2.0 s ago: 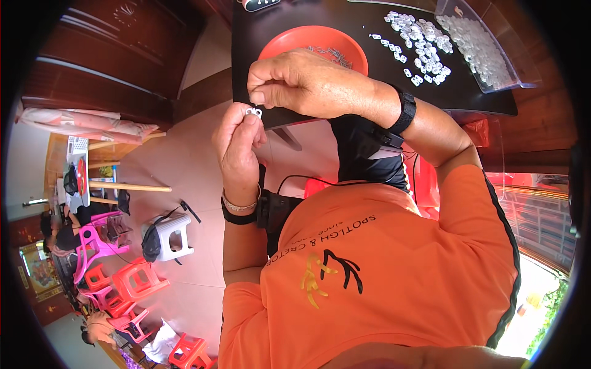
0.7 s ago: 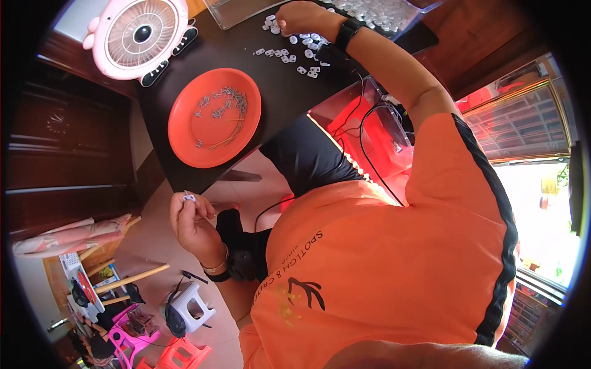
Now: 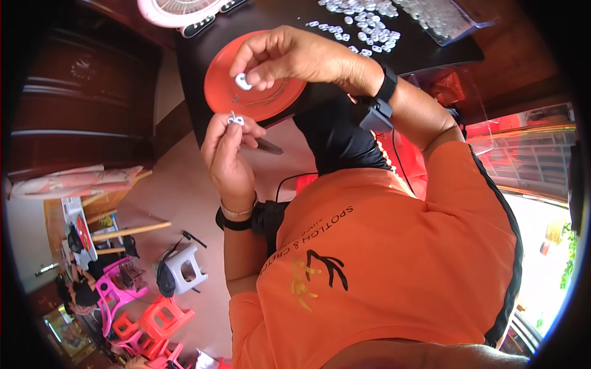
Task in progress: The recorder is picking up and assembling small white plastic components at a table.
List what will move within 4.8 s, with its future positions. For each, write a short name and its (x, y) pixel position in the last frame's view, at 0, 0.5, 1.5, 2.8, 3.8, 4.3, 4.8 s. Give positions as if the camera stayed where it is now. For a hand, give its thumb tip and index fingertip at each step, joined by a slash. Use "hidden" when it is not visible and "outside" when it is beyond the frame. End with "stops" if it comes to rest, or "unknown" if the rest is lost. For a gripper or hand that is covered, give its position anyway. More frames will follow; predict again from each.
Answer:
white two-hole plastic base: (235, 121) (224, 137) (238, 137) (244, 140) hidden hidden hidden
white oval plastic cap: (243, 81) (228, 129) (232, 124) (241, 136) hidden hidden hidden
small metal pin: (233, 114) (222, 132) (236, 131) hidden hidden hidden hidden
white two-hole plastic base: hidden hidden hidden hidden (313, 24) (296, 63) (274, 117)
left hand: (232, 123)/(245, 127) (213, 141)/(227, 146) (234, 137)/(243, 145) (229, 141)/(246, 144) (214, 144)/(233, 141) (229, 144)/(245, 146) (256, 127)/(277, 128)
right hand: (251, 83)/(237, 79) (238, 134)/(227, 133) (233, 122)/(229, 120) (251, 147)/(240, 136) outside (312, 27)/(311, 21) (284, 112)/(279, 109)

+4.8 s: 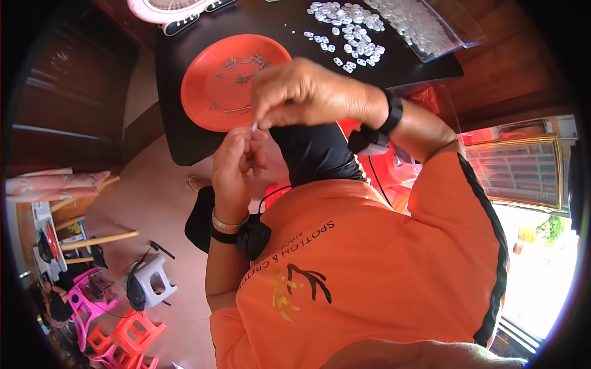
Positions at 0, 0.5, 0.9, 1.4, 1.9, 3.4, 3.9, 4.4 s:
white two-hole plastic base: (255, 126) (240, 138) (229, 147) (217, 157) (209, 159) (230, 87) (217, 85) (221, 80)
left hand: (236, 136)/(257, 138) (246, 148)/(255, 148) (236, 153)/(248, 148) (213, 165)/(219, 172) (206, 166)/(213, 174) (224, 92)/(235, 100) (216, 88)/(213, 88) (221, 81)/(220, 86)
right hand: (267, 122)/(262, 118) (261, 148)/(247, 144) (254, 149)/(230, 153) (226, 99)/(216, 96) (218, 93)/(220, 87) (220, 83)/(229, 84) (224, 65)/(240, 71) (227, 64)/(233, 67)

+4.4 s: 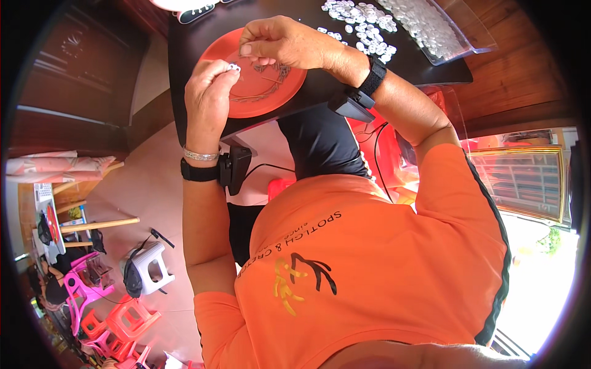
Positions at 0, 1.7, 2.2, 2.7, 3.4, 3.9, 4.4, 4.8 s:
white two-hole plastic base: (234, 68) (224, 99) (180, 141) (189, 137) (190, 143) (194, 141) (201, 136) (218, 136)
small metal pin: (238, 58) (226, 91) (178, 134) (188, 129) (189, 135) (193, 134) (200, 129) (218, 129)
left hand: (233, 69)/(232, 74) (222, 102)/(231, 113) (176, 146)/(184, 146) (185, 140)/(196, 144) (186, 146)/(194, 155) (192, 143)/(198, 152) (198, 139)/(203, 147) (214, 138)/(222, 146)
right hand: (241, 53)/(246, 56) (235, 73)/(241, 66) unknown

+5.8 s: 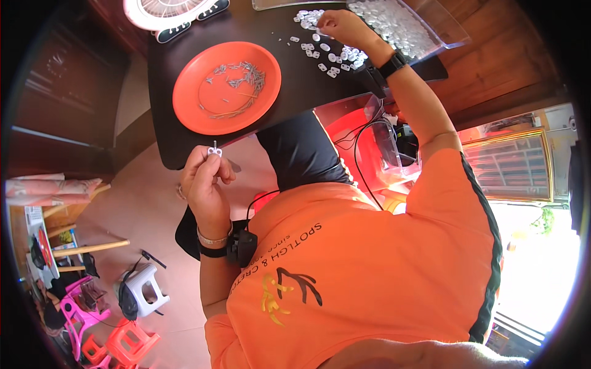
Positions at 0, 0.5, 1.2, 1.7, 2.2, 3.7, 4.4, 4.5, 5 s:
white two-hole plastic base: (214, 152) (225, 132) (215, 141) (216, 140) (217, 145) hidden hidden hidden hidden
small metal pin: (215, 145) (226, 124) (215, 133) hidden hidden hidden hidden hidden hidden
white oval plastic cap: hidden (231, 100) (213, 124) (213, 133) (214, 141) hidden hidden hidden hidden
crumpled white tissue: hidden hidden hidden hidden hidden hidden (393, 118) (393, 118) (380, 114)
left hand: (211, 155)/(218, 166) (223, 135)/(228, 149) (213, 143)/(221, 153) (214, 143)/(224, 153) (209, 146)/(225, 151) (169, 144)/(173, 129) (166, 125)/(155, 111) (165, 123)/(154, 111) (158, 121)/(146, 116)
right hand: (320, 29)/(321, 28) (238, 93)/(231, 93) (217, 120)/(213, 117) (222, 136)/(217, 132) (228, 159)/(217, 147) (409, 28)/(409, 24) (416, 129)/(415, 127) (403, 122)/(402, 116) (380, 121)/(380, 118)

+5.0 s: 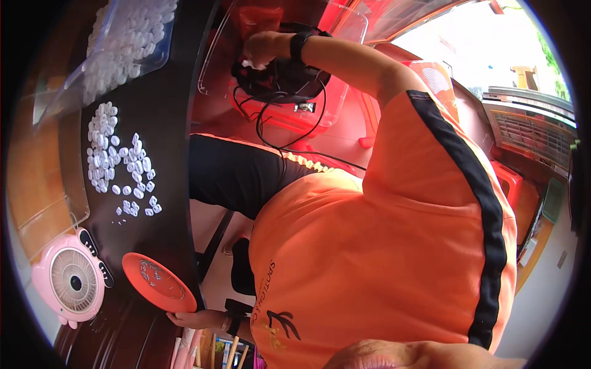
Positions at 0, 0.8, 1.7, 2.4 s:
crumpled white tissue: (250, 64) (271, 62) hidden hidden
left hand: (174, 316)/(166, 312) (172, 308)/(163, 307) (188, 341)/(177, 330) (189, 337)/(176, 327)
right hand: (260, 66)/(257, 62) (276, 46)/(266, 46) (352, 23)/(340, 22) (309, 58)/(312, 52)

